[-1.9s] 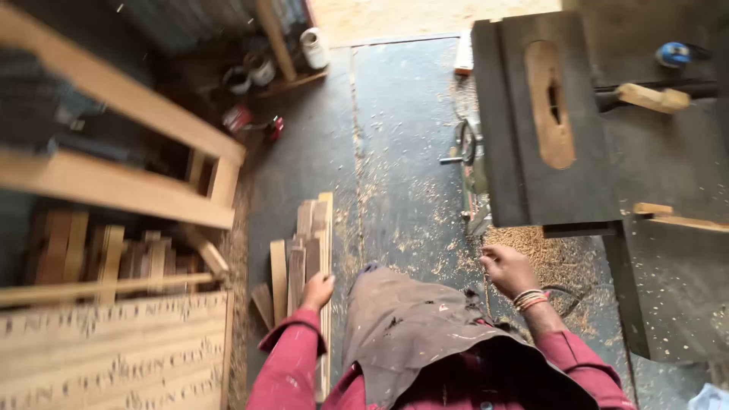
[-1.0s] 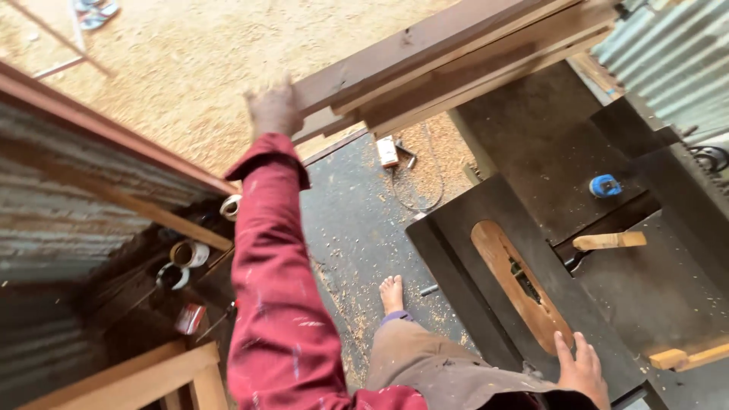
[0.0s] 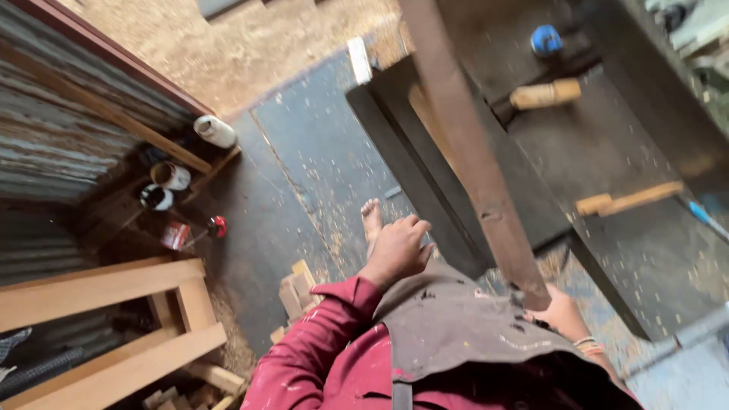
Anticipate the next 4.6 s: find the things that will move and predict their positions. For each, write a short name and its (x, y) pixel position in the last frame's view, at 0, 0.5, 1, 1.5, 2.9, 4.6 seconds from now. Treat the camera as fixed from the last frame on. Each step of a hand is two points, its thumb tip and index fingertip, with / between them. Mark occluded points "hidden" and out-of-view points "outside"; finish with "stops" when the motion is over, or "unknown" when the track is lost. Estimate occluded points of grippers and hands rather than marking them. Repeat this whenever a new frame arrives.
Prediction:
dark brown wooden plank: (461, 131) (470, 197) (465, 213) (454, 211) (437, 220) (572, 187)
yellow wooden marking gauge stick: (629, 199) (629, 199) (596, 241) (531, 205) (503, 191) (449, 117)
left hand: (433, 248)/(427, 230) (482, 232)/(485, 217) (471, 200)/(472, 183) (453, 181)/(451, 179) (478, 252)/(477, 237) outside
right hand: (523, 305)/(534, 283) (541, 252)/(556, 245) (577, 255)/(597, 244) (496, 245)/(492, 232) (471, 207)/(469, 194) unknown

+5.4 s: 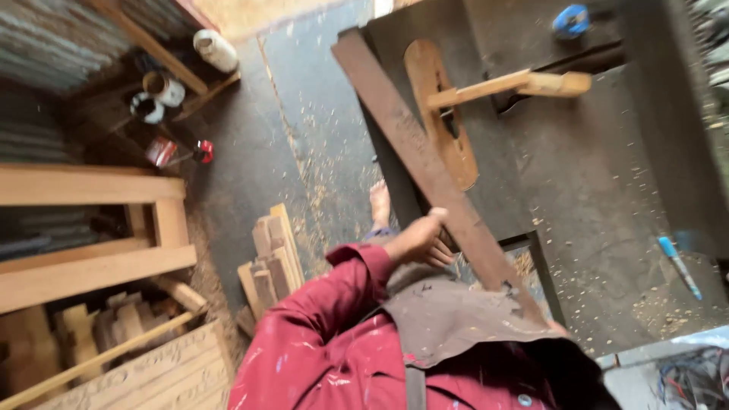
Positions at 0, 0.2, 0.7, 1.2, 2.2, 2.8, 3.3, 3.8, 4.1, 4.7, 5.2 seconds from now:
dark brown wooden plank: (433, 177) (421, 163) (411, 165) (426, 173) (439, 172) (438, 192) (441, 191) (442, 197) (441, 200) (442, 200) (447, 210)
yellow wooden marking gauge stick: (481, 89) (481, 89) (465, 108) (561, 185) (594, 245) (581, 246) (557, 238) (540, 218) (534, 221) (533, 222) (526, 230)
left hand: (443, 229)/(451, 249) (445, 214)/(440, 211) (451, 210)/(442, 201) (430, 177)/(439, 163) (465, 205)/(458, 195) (452, 203)/(450, 191) (464, 217)/(463, 203) (462, 220)/(463, 204) (459, 221)/(462, 205) (454, 223)/(461, 207) (454, 223)/(460, 212)
right hand: (527, 395)/(543, 378) (512, 314)/(531, 290) (446, 135)/(443, 122) (588, 175)/(577, 176) (564, 265)/(574, 262) (525, 285)/(522, 269) (514, 277)/(504, 270) (496, 263)/(492, 249) (497, 262)/(491, 254) (492, 257)/(487, 256) (494, 256)/(490, 252)

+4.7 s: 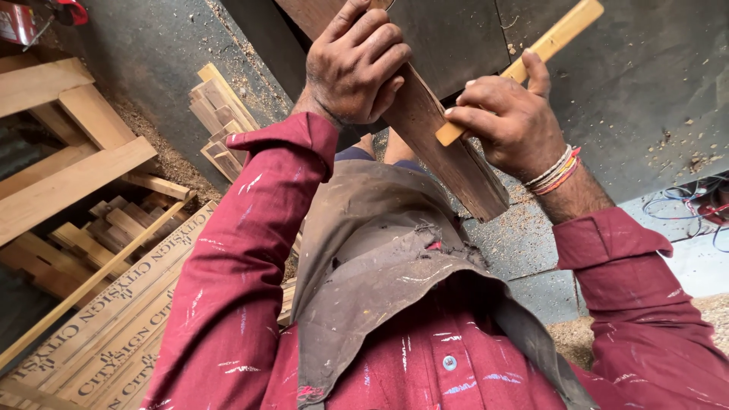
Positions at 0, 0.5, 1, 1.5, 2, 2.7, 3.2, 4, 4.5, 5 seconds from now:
dark brown wooden plank: (362, 48) (376, 62) (372, 76) (369, 77) (363, 71) (363, 51) (362, 52) (365, 63) (291, 8) outside
yellow wooden marking gauge stick: (519, 72) (503, 83) (505, 82) (509, 93) (524, 80) (516, 63) (515, 59) (530, 59) (524, 19) outside
left hand: (392, 84)/(397, 52) (394, 81)/(398, 60) (392, 86)/(389, 68) (391, 90)/(391, 69) (394, 93)/(393, 69) (413, 94)/(408, 61) (395, 87)/(417, 40) (399, 95)/(416, 53) (411, 123)/(421, 95) outside
right hand: (459, 120)/(452, 122) (461, 120)/(455, 116) (447, 130)/(440, 120) (456, 127)/(440, 127) (467, 123)/(450, 121) (451, 118)/(443, 113) (443, 119)/(436, 112) (458, 98)/(451, 87) (462, 26)/outside outside

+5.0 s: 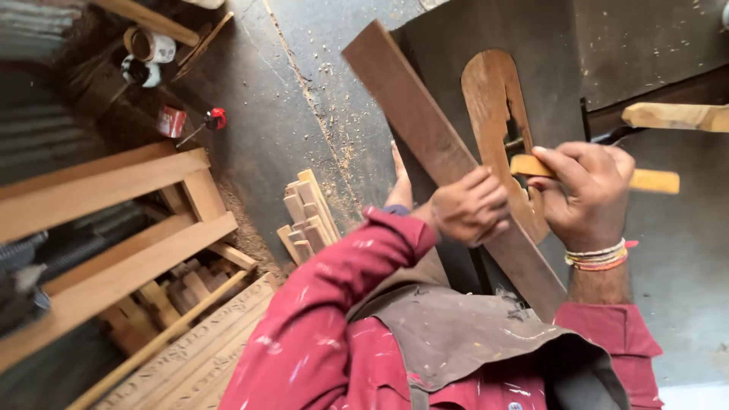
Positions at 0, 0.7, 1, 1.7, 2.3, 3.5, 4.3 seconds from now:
dark brown wooden plank: (473, 194) (449, 168) (461, 195) (479, 215) (473, 197) (576, 343) (502, 351)
yellow wooden marking gauge stick: (595, 174) (534, 128) (542, 148) (535, 190) (555, 147) hidden hidden
left hand: (506, 223)/(498, 208) (486, 229)/(503, 204) (503, 260)/(519, 244) (518, 267)/(542, 259) (519, 256)/(543, 245) (481, 379)/(482, 371) (520, 406)/(503, 373)
right hand: (532, 173)/(542, 155) (456, 135)/(449, 116) (470, 171)/(463, 149) (488, 196)/(481, 185) (478, 171)/(473, 160) (604, 377)/(641, 356) (531, 386)/(516, 373)

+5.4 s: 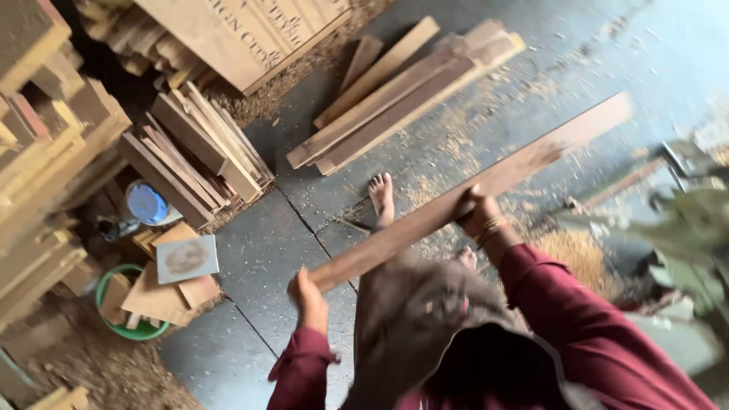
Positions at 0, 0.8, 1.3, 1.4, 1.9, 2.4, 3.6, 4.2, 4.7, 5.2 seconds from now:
dark brown wooden plank: (467, 196) outside stops
yellow wooden marking gauge stick: hidden hidden hidden hidden (680, 184) (680, 184) (724, 142) (586, 190) (561, 195) (590, 180)
light tan wooden plank: hidden hidden hidden hidden hidden hidden outside (658, 96) (641, 105) (656, 86)
left hand: (302, 269)/(309, 270) (307, 205)/(296, 204) (307, 197)/(306, 187) (305, 210)/(305, 209) (378, 120)/(380, 121) outside (626, 125)/(639, 78) (608, 116)/(634, 87) (607, 114)/(635, 86) (599, 114)/(630, 81)
right hand: (472, 186)/(457, 187) (466, 238)/(470, 242) (427, 226)/(427, 221) (429, 217)/(426, 212) (467, 211)/(467, 212) (694, 145)/outside outside (656, 157)/(665, 153) (588, 152)/(597, 145) (640, 141)/(654, 137)

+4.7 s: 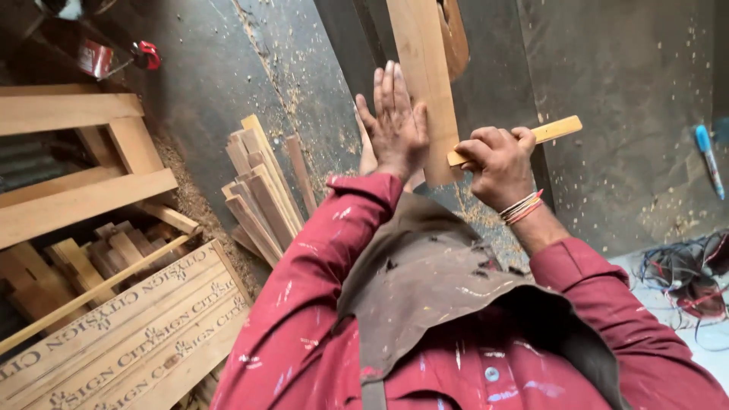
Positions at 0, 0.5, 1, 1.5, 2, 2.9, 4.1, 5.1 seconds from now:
yellow wooden marking gauge stick: (515, 140) (508, 97) (484, 1) outside outside (516, 141) outside (577, 91)
light tan wooden plank: (421, 57) (400, 34) (373, 38) (375, 28) (365, 19) outside outside outside
left hand: (421, 102)/(393, 65) (418, 105)/(386, 70) (407, 60)/(410, 19) (411, 49)/(417, 25) (410, 103)/(440, 47) outside (421, 20)/(410, 19) outside
right hand: (465, 155)/(458, 146) (471, 97)/(471, 80) outside outside outside (496, 157)/(506, 137) outside (553, 60)/(551, 38)

